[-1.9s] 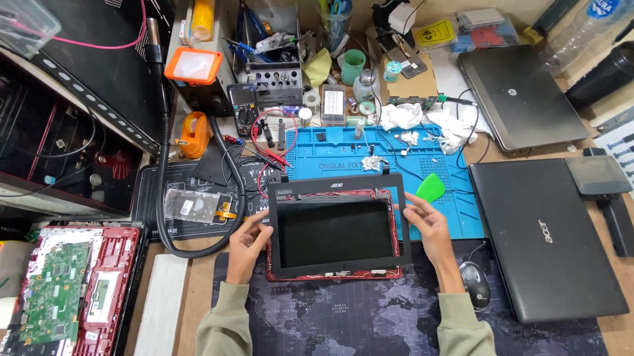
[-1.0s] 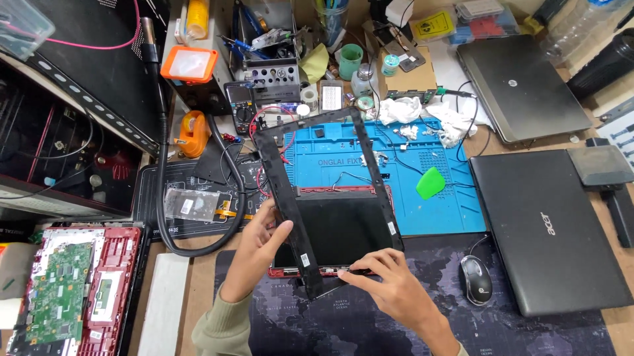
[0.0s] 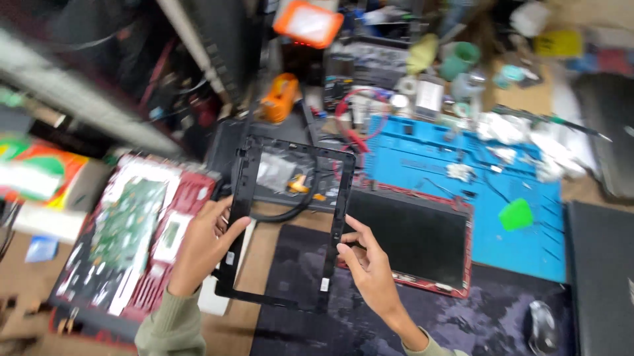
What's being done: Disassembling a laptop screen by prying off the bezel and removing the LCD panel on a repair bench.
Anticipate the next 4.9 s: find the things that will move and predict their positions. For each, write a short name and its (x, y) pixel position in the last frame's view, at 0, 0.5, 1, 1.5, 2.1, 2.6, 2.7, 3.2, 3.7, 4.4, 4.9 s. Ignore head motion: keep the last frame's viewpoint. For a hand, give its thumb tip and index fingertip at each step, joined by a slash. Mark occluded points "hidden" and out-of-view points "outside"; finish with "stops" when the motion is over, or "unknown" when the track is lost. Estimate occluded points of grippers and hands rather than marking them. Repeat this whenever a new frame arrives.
black plastic screen bezel: (285, 223) (184, 240) (160, 226) (148, 224) (159, 218) stops
left hand: (246, 221)/(240, 198) (138, 234)/(115, 209) (118, 209)/(104, 189) (134, 187)/(126, 172) (262, 190)/(269, 181) (362, 210)/(364, 197) (364, 209)/(365, 196) (361, 205)/(367, 197) (359, 198)/(369, 194) (359, 193)/(370, 190) (369, 170)/(377, 167)
right hand: (341, 247)/(344, 217) (228, 271)/(232, 238) (181, 259)/(193, 230) (205, 242)/(199, 227) (352, 215)/(342, 208) (501, 212)/(495, 204) (495, 218)/(494, 210) (482, 220)/(483, 215) (487, 219)/(487, 218) (479, 220)/(480, 217) (479, 219)/(478, 217)

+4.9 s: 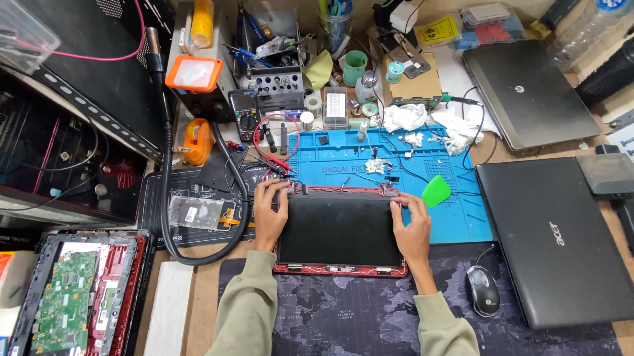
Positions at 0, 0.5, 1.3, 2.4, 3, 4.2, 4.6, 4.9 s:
left hand: (282, 190)/(289, 185) (278, 191)/(288, 186) (274, 191)/(287, 186) (301, 206)/(305, 200) (293, 190)/(299, 180) (295, 211)/(296, 201) (286, 210)/(291, 196) (272, 212)/(282, 197)
right hand: (392, 204)/(392, 202) (392, 204)/(390, 202) (392, 204)/(391, 202) (394, 230)/(397, 227) (393, 233)/(395, 231) (400, 234)/(400, 229) stops

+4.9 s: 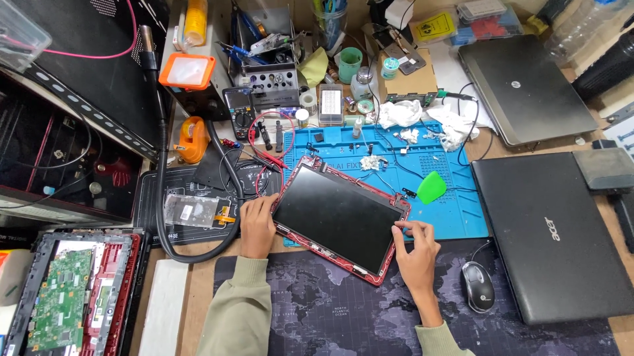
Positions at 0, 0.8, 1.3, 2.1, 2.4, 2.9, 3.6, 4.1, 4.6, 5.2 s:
left hand: (267, 210)/(276, 195) (270, 201)/(273, 191) (272, 202)/(274, 192) (273, 202)/(275, 192) (273, 201)/(276, 193) (271, 201)/(275, 193) (271, 201)/(275, 193) (268, 198)/(277, 191) (278, 173)/(284, 169) (271, 184)/(278, 183)

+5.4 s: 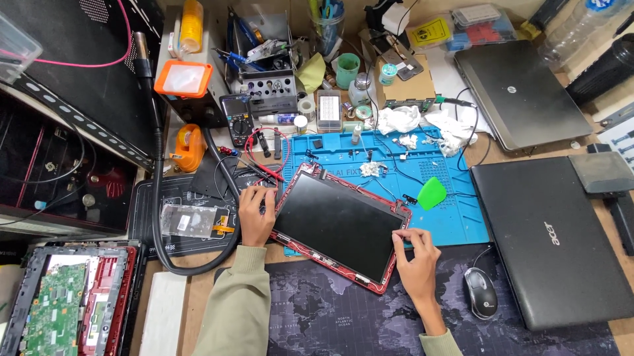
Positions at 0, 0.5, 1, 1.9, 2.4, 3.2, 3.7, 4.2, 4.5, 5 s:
dark blue precision screwdriver: hidden hidden hidden hidden hidden (246, 101) (246, 99) (274, 119) (335, 154) (407, 218)
left hand: (270, 193)/(277, 189) (271, 193)/(277, 190) (272, 193)/(278, 190) (276, 193)/(280, 192) (278, 193)/(282, 193) (277, 191)/(283, 192) (277, 191)/(282, 192) (278, 191)/(282, 190) (278, 192)/(281, 192) (292, 218)/(286, 205)
right hand: (395, 239)/(394, 234) (395, 239)/(393, 234) (395, 240)/(393, 234) (378, 241)/(376, 237) (300, 172)/(295, 164) (241, 127)/(238, 102) (239, 126)/(237, 99) (267, 148)/(260, 121) (336, 178)/(328, 153) (404, 225)/(404, 218)

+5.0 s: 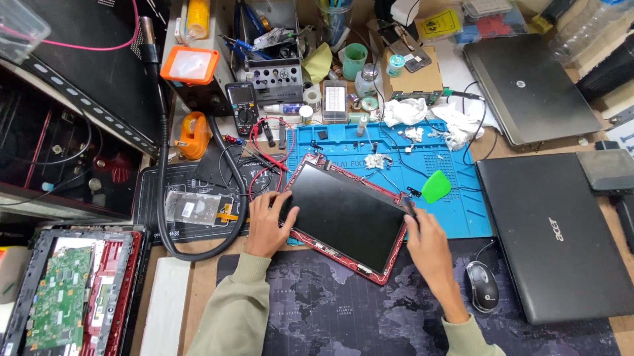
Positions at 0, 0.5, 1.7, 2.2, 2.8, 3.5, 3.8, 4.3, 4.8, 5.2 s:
dark blue precision screwdriver: (411, 212) (424, 218) (421, 207) (461, 231) (424, 258) (417, 265) (419, 267) (416, 267) stops
left hand: (296, 209)/(290, 196) (309, 237)/(292, 199) (310, 244)/(294, 203) (357, 241)/(362, 231) (379, 264)/(382, 257) (387, 269)/(385, 264) stops
right hand: (407, 219)/(407, 212) (418, 223)/(410, 215) (418, 210)/(408, 207) (451, 232)/(467, 216) (422, 261)/(445, 248) (404, 271)/(430, 263) (419, 273)/(429, 268) (418, 277)/(423, 269) (413, 278)/(426, 272) (416, 278)/(422, 269)

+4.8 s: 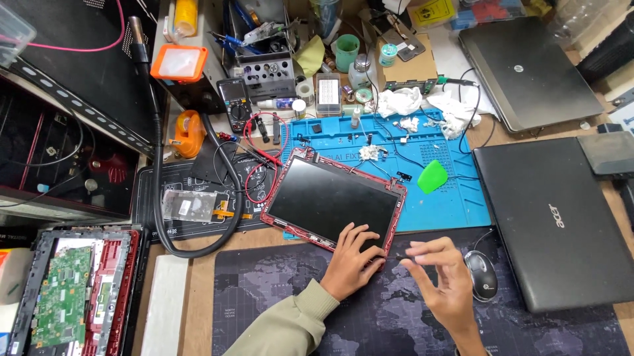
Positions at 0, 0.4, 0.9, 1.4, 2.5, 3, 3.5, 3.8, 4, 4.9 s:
dark blue precision screwdriver: (408, 258) (406, 256) (405, 259) (403, 256) (401, 236) (403, 233) (406, 233) (420, 225) (427, 199) (420, 185)
left hand: (384, 259)/(383, 255) (384, 260)/(383, 255) (384, 260)/(383, 255) (384, 260)/(383, 254) (301, 217)/(302, 218) (285, 214)/(286, 216) stops
right hand: (406, 267)/(418, 260) (409, 267)/(414, 257) (403, 270)/(416, 264) (401, 269)/(412, 252) (405, 245)/(400, 230) (405, 239)/(398, 229) (408, 237)/(401, 227) (416, 208)/(409, 201) (430, 179)/(414, 180) (418, 176)/(418, 164)

